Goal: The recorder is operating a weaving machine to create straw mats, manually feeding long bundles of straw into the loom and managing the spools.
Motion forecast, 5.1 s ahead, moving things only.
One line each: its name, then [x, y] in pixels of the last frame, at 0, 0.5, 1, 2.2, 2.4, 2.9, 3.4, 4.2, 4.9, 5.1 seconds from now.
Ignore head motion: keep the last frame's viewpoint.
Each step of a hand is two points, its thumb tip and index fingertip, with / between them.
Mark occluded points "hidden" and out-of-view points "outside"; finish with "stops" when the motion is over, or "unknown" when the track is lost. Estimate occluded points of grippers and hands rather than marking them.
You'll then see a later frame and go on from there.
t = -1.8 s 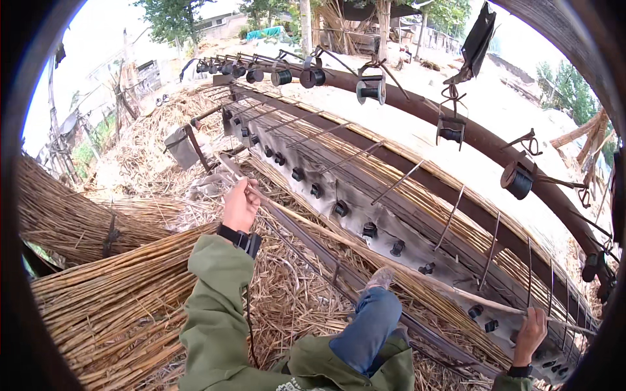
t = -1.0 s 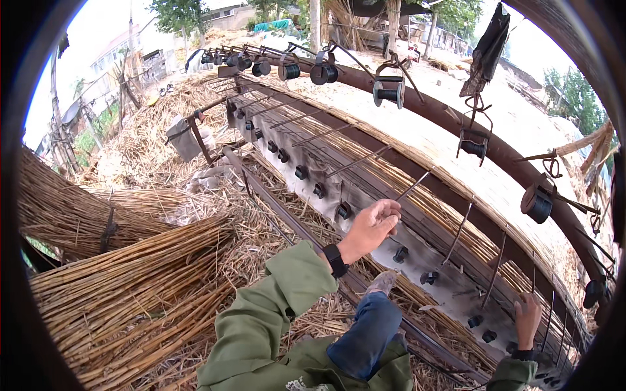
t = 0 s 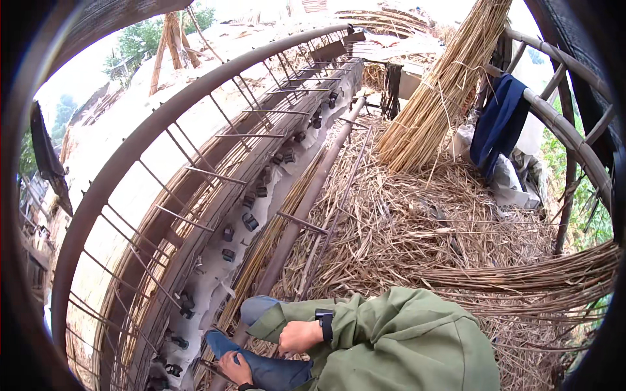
handful of long reeds: [528, 274] [528, 274] [528, 274] [524, 250] [529, 245] [513, 216] [371, 188] outside outside outside
left hand: [239, 356]/[235, 355] [230, 368]/[224, 366] [225, 372]/[219, 371] [207, 360]/[213, 363] [206, 360]/[212, 362] [203, 361]/[209, 363] [310, 292]/[286, 257] [213, 373]/[207, 376] outside outside
right hand: [292, 353]/[291, 346] [292, 354]/[291, 351] [305, 333]/[302, 330] [521, 251]/[520, 257] [533, 244]/[532, 248] [509, 221]/[513, 223] [393, 242]/[398, 236] [278, 352]/[271, 345] [267, 378]/[260, 370] [264, 383]/[252, 376]

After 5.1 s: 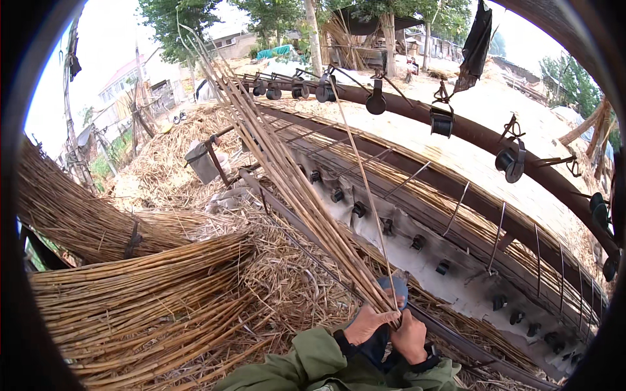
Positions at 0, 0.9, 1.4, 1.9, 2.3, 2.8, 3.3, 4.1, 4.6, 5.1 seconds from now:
handful of long reeds: [308, 210] [296, 258] [313, 273] [333, 280] [423, 313] [412, 312] [343, 278] [315, 276] [304, 278] [431, 344]
short thin reed: hidden [354, 197] [388, 207] [449, 210] [478, 321] [502, 313] [502, 213] hidden hidden hidden
long single reed: hidden hidden hidden hidden hidden hidden hidden [405, 220] [409, 205] [523, 261]
left hand: [395, 309]/[392, 292] [405, 342]/[404, 328] [395, 323]/[393, 318] [372, 303]/[371, 293] [360, 261]/[362, 253] [380, 280]/[380, 270] [382, 302]/[379, 290] [367, 311]/[365, 304] [357, 312]/[354, 304] [369, 303]/[370, 293]
right hand: [390, 326]/[401, 317] [396, 330]/[400, 316] [480, 296]/[481, 288] [507, 272]/[508, 264] [529, 365]/[531, 357] [566, 316]/[563, 308] [528, 238]/[531, 227] [503, 308]/[506, 303] [511, 307]/[514, 300] [538, 283]/[540, 273]

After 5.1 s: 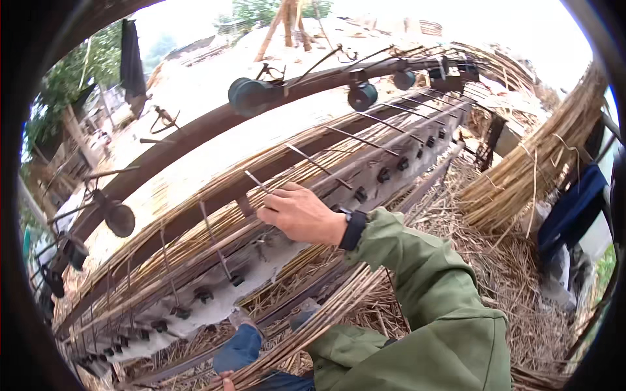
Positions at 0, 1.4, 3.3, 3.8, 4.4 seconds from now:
handful of long reeds: [303, 334] [278, 358] outside outside outside
spool of dark twine: [252, 95] [287, 114] [292, 111] stops
thin single reed: hidden hidden [317, 301] [288, 326] [158, 247]
left hand: [233, 386]/[224, 379] [235, 384]/[225, 372] [244, 380]/[232, 377] outside outside
right hand: [280, 219]/[270, 213] [295, 94]/[276, 99] [282, 340]/[267, 335] [359, 265]/[351, 262] [131, 283]/[125, 271]

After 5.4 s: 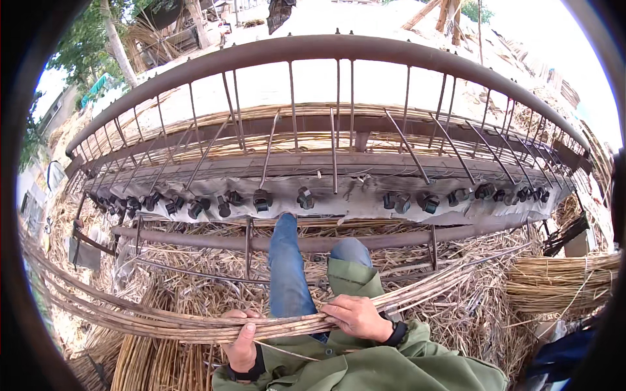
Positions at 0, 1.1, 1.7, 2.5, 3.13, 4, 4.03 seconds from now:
handful of long reeds: [225, 329] [185, 324] [183, 323] [357, 278] [359, 288] [182, 281] [182, 283]
long single reed: hidden [249, 266] [227, 228] [441, 159] [410, 108] hidden hidden
left hand: [252, 326]/[239, 313] [241, 317]/[238, 314] [227, 318]/[222, 314] [244, 287]/[235, 266] [245, 276]/[244, 268] [277, 296]/[274, 286] [277, 297]/[274, 287]
right hand: [330, 320]/[325, 309] [352, 267]/[349, 259] [390, 252]/[385, 243] [460, 170]/[459, 165] [419, 134]/[418, 113] [315, 304]/[310, 298] [314, 304]/[309, 298]

